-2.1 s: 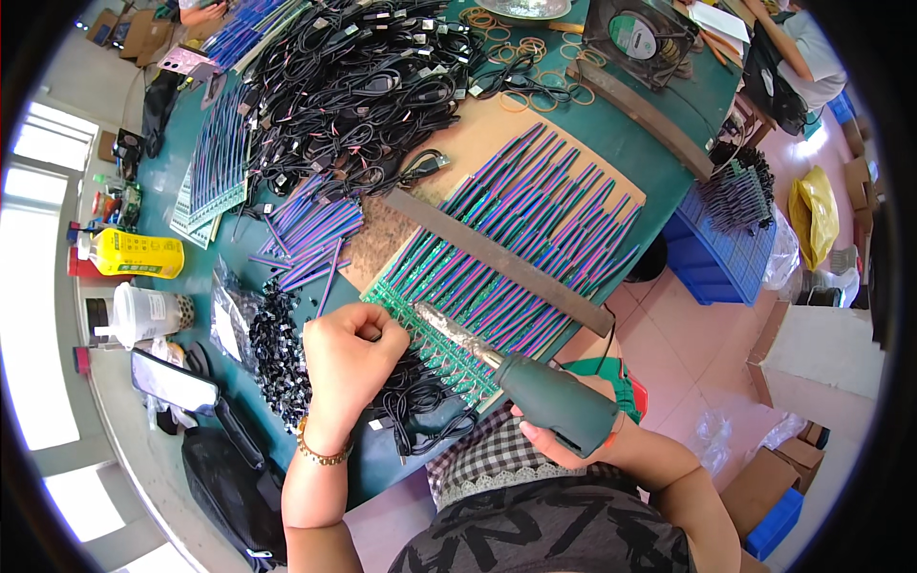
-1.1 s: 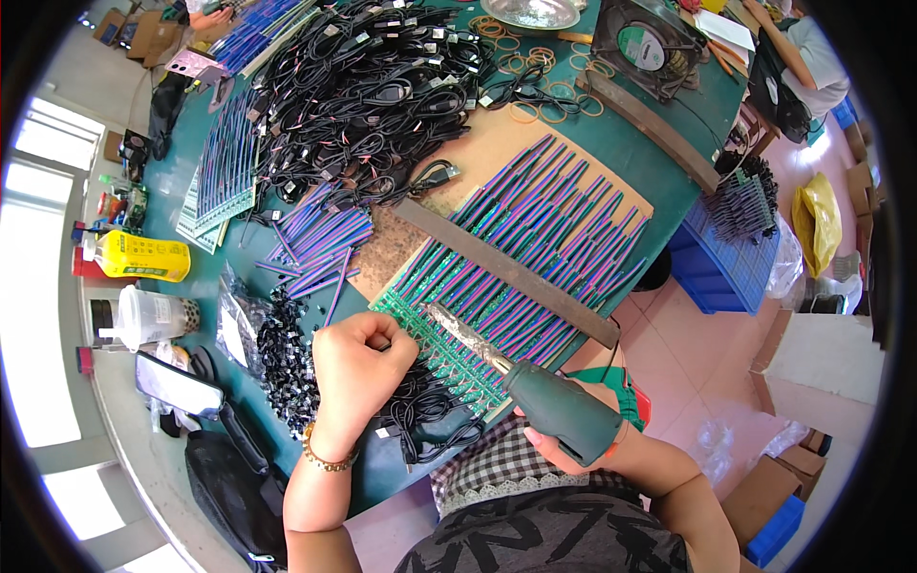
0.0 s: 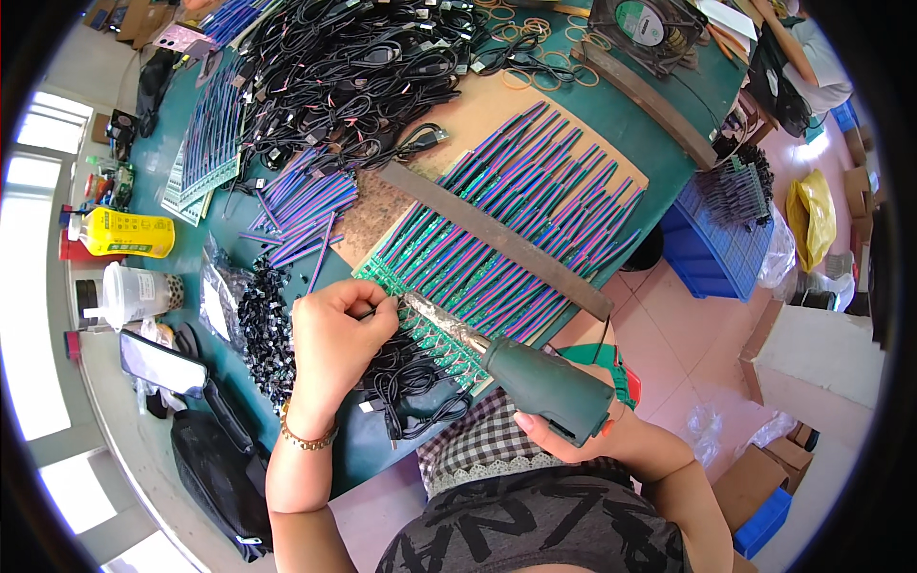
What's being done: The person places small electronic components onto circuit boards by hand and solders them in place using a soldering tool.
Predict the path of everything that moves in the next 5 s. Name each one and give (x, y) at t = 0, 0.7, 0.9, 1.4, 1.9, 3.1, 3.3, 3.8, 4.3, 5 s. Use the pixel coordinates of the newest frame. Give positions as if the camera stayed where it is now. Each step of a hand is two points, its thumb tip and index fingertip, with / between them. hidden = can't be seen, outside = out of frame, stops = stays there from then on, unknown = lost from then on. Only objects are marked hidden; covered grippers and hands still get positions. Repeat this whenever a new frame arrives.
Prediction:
green soldering gun: (524, 375) (525, 374) (524, 376) (540, 372) (542, 372) (535, 375) (537, 376) (546, 367) (530, 372) (533, 372)
coiled black USB cable: (360, 311) (361, 311) (363, 312) (362, 312) (364, 310) (308, 303) (305, 299) stops
left hand: (385, 303)/(381, 311) (386, 304)/(382, 308) (387, 303)/(382, 309) (387, 303)/(381, 307) (388, 303)/(382, 307) (391, 331)/(395, 315) (399, 328)/(386, 313) (389, 308)/(378, 311) stops

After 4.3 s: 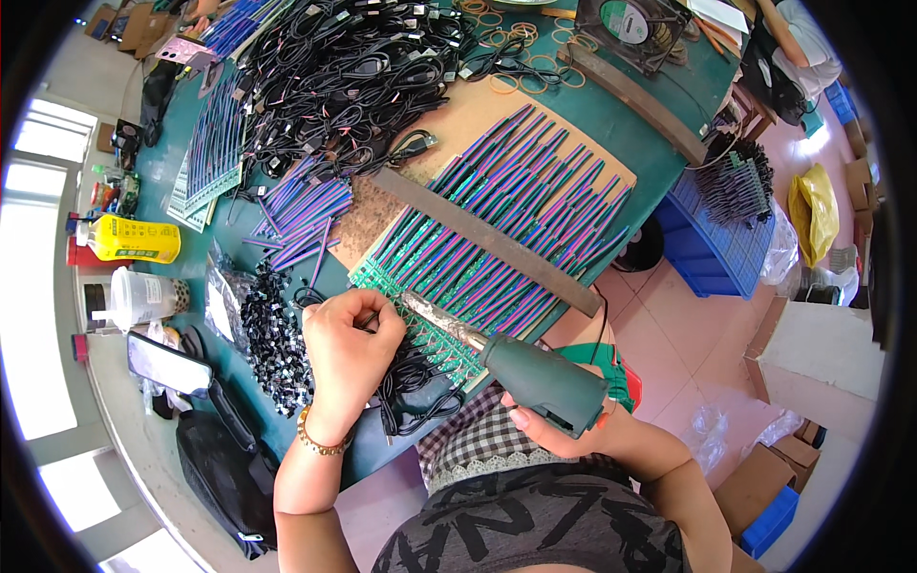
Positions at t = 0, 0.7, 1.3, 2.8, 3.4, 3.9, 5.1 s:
green soldering gun: (521, 370) (525, 370) (518, 373) (612, 320) (606, 299) (583, 267) (479, 237)
coiled black USB cable: (311, 298) (309, 297) (308, 295) (335, 320) hidden hidden hidden
coiled black USB cable: (410, 146) (410, 146) (410, 146) (405, 151) (293, 189) (360, 350) (385, 368)
left hand: (387, 312)/(383, 318) (385, 310)/(382, 317) (382, 308)/(381, 311) (353, 177)/(357, 159) (309, 225)/(310, 206) (410, 398)/(422, 383) (411, 343)/(414, 344)
right hand: (511, 413)/(513, 397) (512, 413)/(514, 398) (509, 419)/(508, 396) (582, 377)/(581, 343) (563, 375)/(563, 325) (493, 359)/(518, 288) (418, 350)/(418, 266)

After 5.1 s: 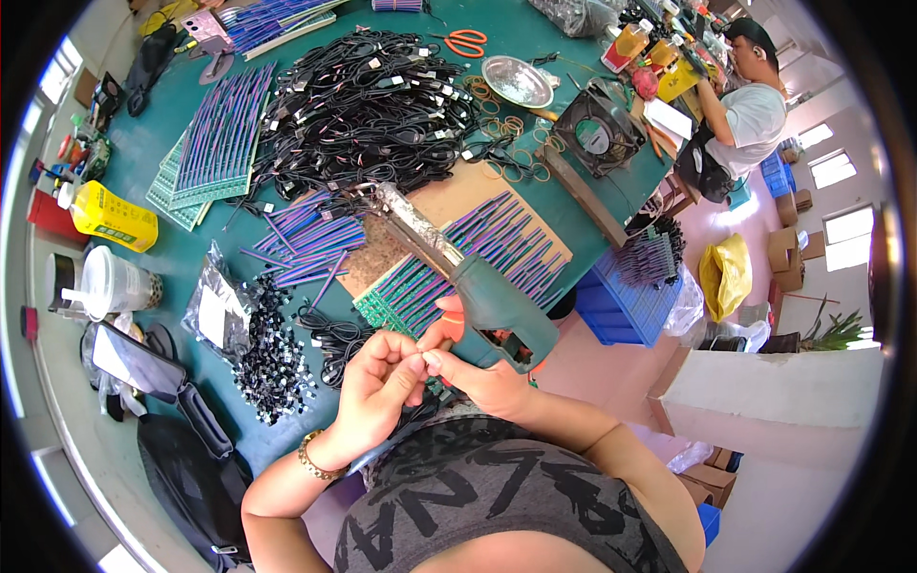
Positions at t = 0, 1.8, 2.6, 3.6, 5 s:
green soldering gun: (483, 289) (479, 308) (514, 391) (501, 405) (491, 401)
coiled black USB cable: (390, 378) (387, 381) (354, 343) (358, 346) (366, 340)
left hand: (418, 359)/(417, 359) (407, 370)/(400, 372) (368, 329)/(364, 327) stops
right hand: (431, 362)/(437, 303) (423, 367)/(443, 318) (489, 426)/(484, 402) (481, 436)/(478, 407) (484, 429)/(478, 400)

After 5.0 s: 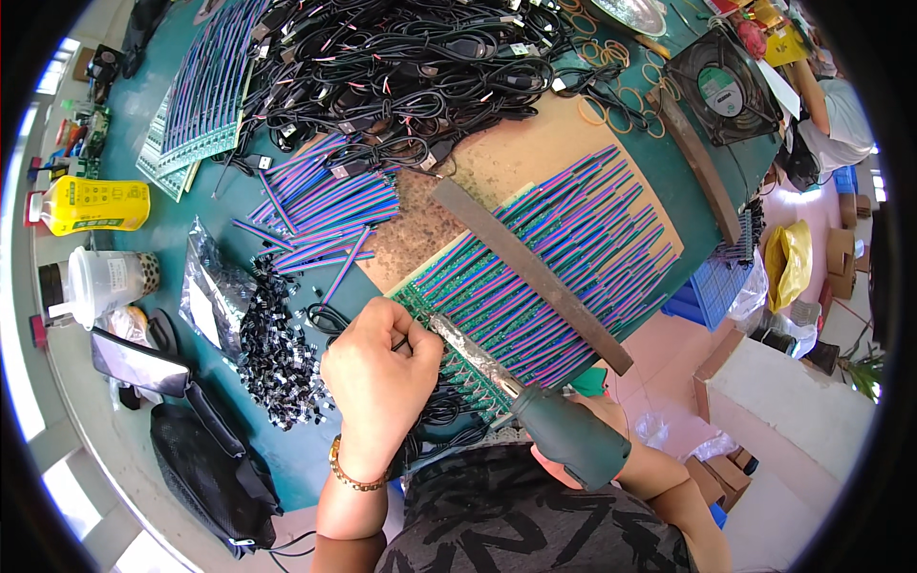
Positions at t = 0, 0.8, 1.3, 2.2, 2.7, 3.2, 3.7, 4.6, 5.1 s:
green soldering gun: (550, 420) (578, 396) (598, 391) (628, 368) (654, 351) (605, 368) (579, 365) (565, 384) (562, 379)
coiled black USB cable: (400, 344) (404, 342) (362, 348) hidden hidden hidden hidden hidden hidden
coiled black USB cable: hidden hidden (372, 116) (442, 78) (386, 200) (344, 319) (392, 340) (376, 325) (362, 324)
left hand: (406, 325)/(401, 330) (410, 323)/(404, 330) (380, 120)/(360, 118) (423, 3)/(435, 12) (299, 186)/(346, 237) (382, 304)/(381, 301) (396, 316)/(393, 301) (395, 315)/(393, 314) (392, 317)/(388, 314)
right hand: (535, 450)/(535, 420) (538, 441)/(535, 420) (553, 433)/(550, 423) (580, 417)/(581, 381) (605, 403)/(606, 365) (561, 421)/(561, 383) (540, 420)/(533, 389) (529, 429)/(524, 407) (522, 431)/(516, 409)

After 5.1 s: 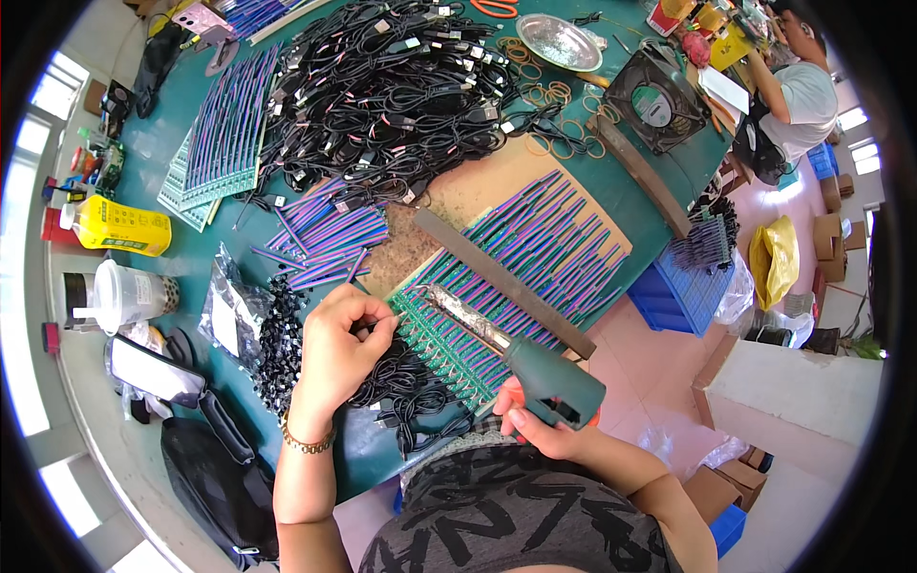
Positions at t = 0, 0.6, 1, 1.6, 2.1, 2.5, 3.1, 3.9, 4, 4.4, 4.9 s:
green soldering gun: (536, 368) (514, 301) (519, 304) (551, 299) (531, 393) (520, 398) (538, 390) (518, 398) (522, 397) (535, 390) (573, 358)
coiled black USB cable: (362, 329) (404, 391) (413, 389) (391, 365) (372, 332) stops
left hand: (388, 324)/(384, 320) (446, 385)/(435, 382) (452, 377)/(444, 375) (405, 343)/(407, 339) (391, 319)/(389, 318) stops
right hand: (505, 417)/(498, 397) (463, 374)/(467, 326) (467, 371)/(470, 311) (481, 362)/(500, 317) (513, 425)/(509, 410) (511, 427)/(503, 410) (512, 422)/(509, 404) (507, 427)/(502, 413) (508, 427)/(504, 413) (511, 423)/(507, 405) (535, 399)/(532, 377)

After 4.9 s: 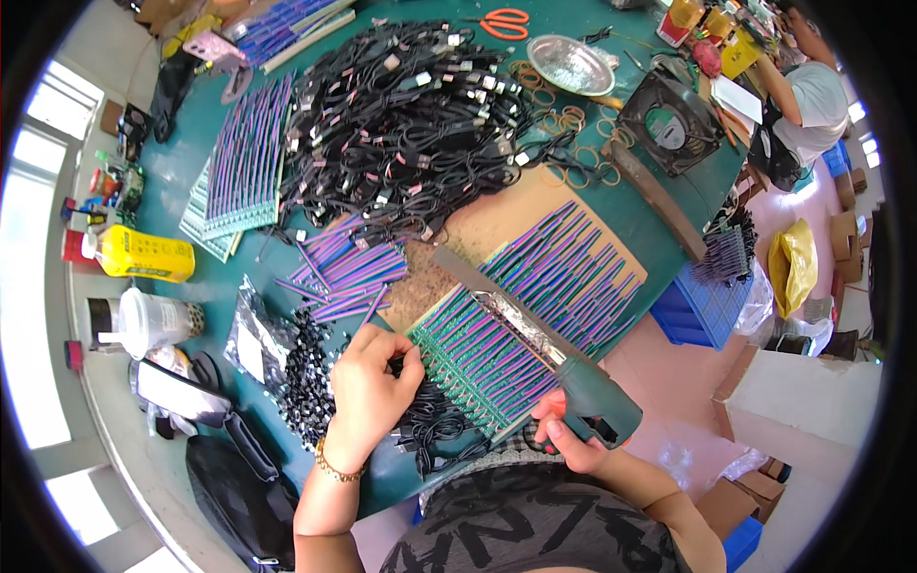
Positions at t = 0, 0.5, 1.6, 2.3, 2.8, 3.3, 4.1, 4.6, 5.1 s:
green soldering gun: (585, 387) (604, 390) (627, 366) (547, 351) (513, 380) (555, 351) (541, 412) (559, 411) (559, 412)
coiled black USB cable: (396, 367) (370, 370) hidden hidden hidden hidden hidden hidden hidden
coiled black USB cable: hidden (391, 162) (357, 319) (446, 414) (466, 427) (371, 353) (385, 357) stops
left hand: (412, 352)/(406, 351) (382, 146)/(383, 137) (394, 306)/(392, 308) (477, 407)/(470, 405) (467, 418)/(464, 416) (390, 344)/(386, 342) (399, 348)/(395, 351) stops
right hand: (547, 426)/(545, 406) (566, 428)/(564, 401) (588, 411)/(588, 380) (491, 414)/(500, 381) (489, 409)/(488, 388) (513, 417)/(516, 367) (521, 452)/(513, 444) (526, 449)/(520, 441) (536, 445)/(528, 439)

